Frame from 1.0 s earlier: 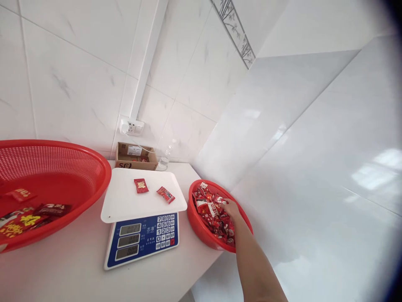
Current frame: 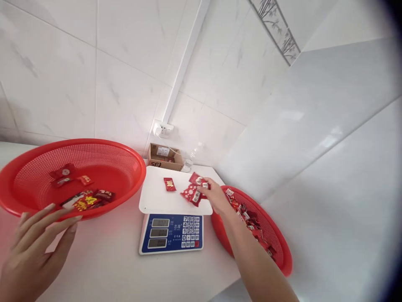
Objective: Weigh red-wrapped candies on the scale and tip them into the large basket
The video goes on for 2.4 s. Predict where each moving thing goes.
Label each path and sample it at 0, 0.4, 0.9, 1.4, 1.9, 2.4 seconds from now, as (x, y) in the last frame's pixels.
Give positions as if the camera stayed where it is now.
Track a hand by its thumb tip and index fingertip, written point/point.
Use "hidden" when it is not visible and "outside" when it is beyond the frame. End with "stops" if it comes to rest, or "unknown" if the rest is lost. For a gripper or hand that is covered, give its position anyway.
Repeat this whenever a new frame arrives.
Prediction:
handful of red-wrapped candies: (193, 194) (177, 194) stops
red candy with white label: (199, 180) (185, 177) (189, 175) (180, 171) (217, 182) hidden
left hand: (73, 226)/(74, 222) (74, 226)/(77, 220) (74, 226)/(76, 221) (71, 225)/(73, 221) (72, 226)/(73, 221) (79, 223)/(82, 222)
right hand: (198, 187)/(198, 181) (186, 182)/(184, 174) (184, 180)/(184, 168) (174, 176)/(175, 166) (209, 182)/(212, 173) unknown

